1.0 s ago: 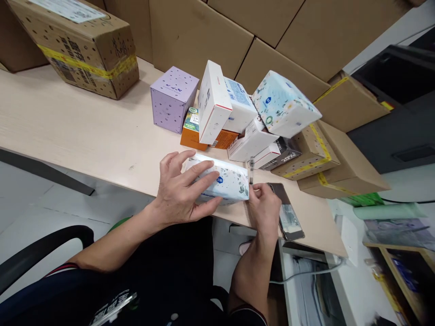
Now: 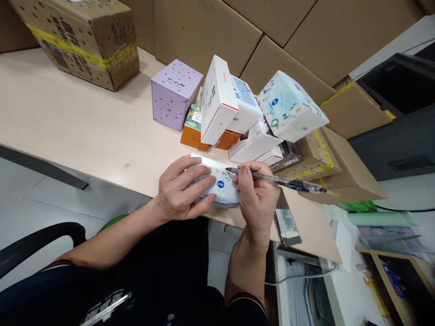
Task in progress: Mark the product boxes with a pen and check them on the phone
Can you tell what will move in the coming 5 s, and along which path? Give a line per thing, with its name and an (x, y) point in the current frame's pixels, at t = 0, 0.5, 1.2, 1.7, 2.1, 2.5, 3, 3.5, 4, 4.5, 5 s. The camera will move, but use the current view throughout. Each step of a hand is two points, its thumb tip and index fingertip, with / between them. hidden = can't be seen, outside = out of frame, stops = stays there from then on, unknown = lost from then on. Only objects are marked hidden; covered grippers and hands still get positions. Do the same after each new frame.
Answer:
floral soft tissue pack: (218, 183) (218, 183) (219, 183) (219, 183) (219, 183) (220, 184) (221, 184) (210, 179) (212, 180) (216, 181) (217, 181)
black and clear pen: (275, 179) (272, 178) (289, 187) (246, 175) (247, 188) stops
smartphone in clear case: (287, 220) (287, 220) (287, 220) (287, 220) (281, 213) (283, 216) (271, 274) (232, 263) (235, 241) (237, 236) (243, 235)
left hand: (212, 194)/(217, 182) (211, 194)/(216, 182) (211, 199)/(216, 182) (208, 197)/(214, 184) (208, 197)/(212, 183) (208, 197)/(213, 184) (209, 196)/(214, 183) (208, 199)/(213, 185) (208, 202)/(214, 185) (209, 204)/(213, 185) (210, 200)/(213, 184)
right hand: (243, 166)/(238, 173) (241, 166)/(235, 173) (273, 179)/(266, 185) (247, 183)/(249, 189) (271, 210)/(288, 205) (272, 215)/(295, 210) (294, 251)/(238, 244) (265, 222)/(212, 216) (261, 210)/(211, 210) (265, 211)/(216, 207) (271, 212)/(222, 205)

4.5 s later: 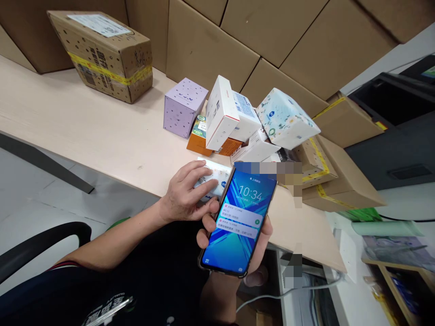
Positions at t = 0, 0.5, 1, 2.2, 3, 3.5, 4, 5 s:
floral soft tissue pack: (220, 182) (221, 182) (223, 184) (93, 105) (152, 98) stops
smartphone in clear case: (239, 220) (244, 222) (306, 240) (286, 217) (292, 233) stops
dotted cardboard box with yellow tape: (104, 55) (104, 55) (104, 55) (104, 55) (104, 55) hidden hidden (221, 184)
left hand: (214, 202)/(218, 185) (214, 199)/(217, 185) (213, 196)/(219, 183) (100, 126)/(54, 85) (138, 74)/(90, 15) unknown
right hand: (264, 208)/(220, 201) (270, 208)/(226, 200) (318, 244)/(298, 216) (283, 220)/(292, 215) (257, 212)/(259, 208) (257, 213)/(260, 209) (202, 240)/(225, 198) (228, 230)/(240, 209)

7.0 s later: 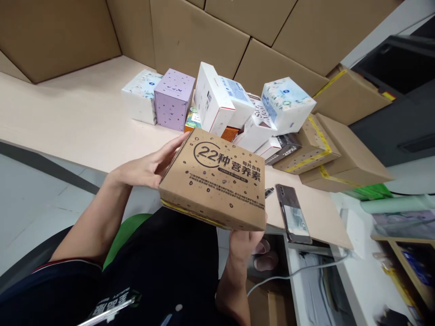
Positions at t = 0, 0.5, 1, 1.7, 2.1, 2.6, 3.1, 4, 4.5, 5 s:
black and clear pen: (268, 193) (275, 199) (328, 212) (319, 166) (312, 164) (335, 173) hidden hidden hidden hidden
smartphone in clear case: (293, 214) (293, 214) (293, 214) (293, 214) (293, 214) (293, 214) (293, 214) (288, 206) (318, 258) (253, 247)
dotted cardboard box with yellow tape: (215, 180) (210, 178) (212, 167) (214, 161) (213, 160) (215, 161) (215, 161) (215, 161) (215, 162) (207, 160)
left hand: (167, 181)/(194, 134) (177, 169)/(178, 167) (201, 191)/(192, 170) (229, 193)/(245, 184) (228, 194)/(240, 186) (229, 193)/(236, 182) (229, 193)/(236, 182) (229, 192)/(237, 182) (229, 190)/(237, 182) (224, 195)/(237, 185)
right hand: (245, 210)/(250, 206) (256, 211)/(258, 207) (314, 204)/(308, 202) (271, 150)/(262, 159) (259, 154)/(250, 163) (296, 154)/(280, 163) (249, 189)/(250, 191) (280, 204)/(299, 200) (352, 240)/(296, 219) (292, 212)/(221, 221)

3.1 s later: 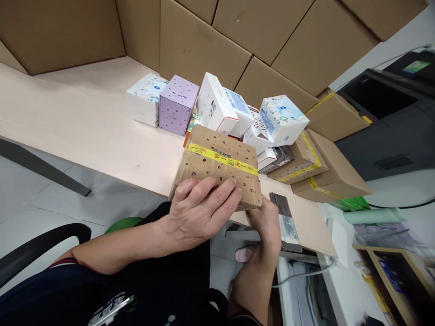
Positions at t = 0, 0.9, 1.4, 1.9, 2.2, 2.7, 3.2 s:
smartphone in clear case: (287, 223) (282, 216) (318, 277) hidden hidden (259, 270) (279, 259)
right hand: (246, 197)/(246, 199) (274, 212)/(291, 210) (342, 250)/(292, 228) (292, 222)/(225, 229) (289, 216)/(234, 222) (288, 215)/(235, 219) (306, 222)/(253, 213)

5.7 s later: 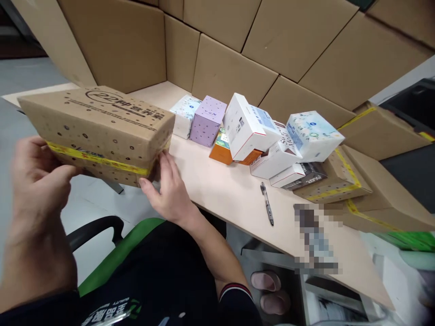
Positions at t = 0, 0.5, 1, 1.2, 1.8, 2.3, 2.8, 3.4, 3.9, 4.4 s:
floral soft tissue pack: (184, 116) (184, 116) (184, 116) (184, 116) (186, 116) (197, 173) (233, 183) (232, 182) (238, 196) (239, 181)
black and clear pen: (267, 204) (267, 204) (267, 204) (267, 204) (267, 204) (267, 204) (267, 204) (266, 198) (307, 211) (303, 219)
dotted cardboard box with yellow tape: (102, 132) (134, 108) (151, 95) (156, 92) stops
right hand: (138, 180)/(156, 148) (144, 160)/(148, 141) (200, 195)/(194, 181) (201, 196)/(195, 184) (200, 198)/(194, 190) (207, 199)/(229, 177) (240, 208)/(256, 198) (266, 200)/(268, 202) (293, 205)/(295, 211) (299, 212)/(292, 204)

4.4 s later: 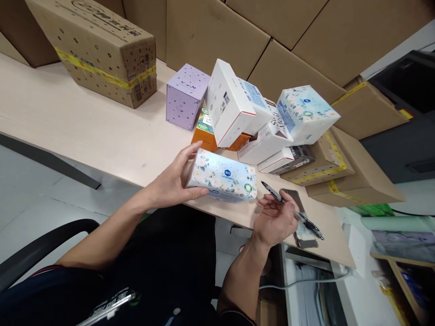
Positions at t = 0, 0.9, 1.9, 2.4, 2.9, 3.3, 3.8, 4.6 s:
black and clear pen: (292, 210) (319, 217) (299, 187) (298, 188) (320, 215) (259, 188) (256, 196) (256, 196)
smartphone in clear case: (302, 222) (302, 222) (302, 222) (302, 222) (302, 222) (302, 222) (293, 210) (321, 229)
left hand: (208, 192)/(202, 141) (210, 200)/(215, 172) stops
right hand: (288, 201)/(280, 193) (296, 193)/(297, 188) (264, 173)/(257, 180) (265, 173)/(258, 179) (298, 185)/(291, 183) (259, 194)/(253, 181) (282, 203)/(300, 199) (348, 219)/(306, 195)

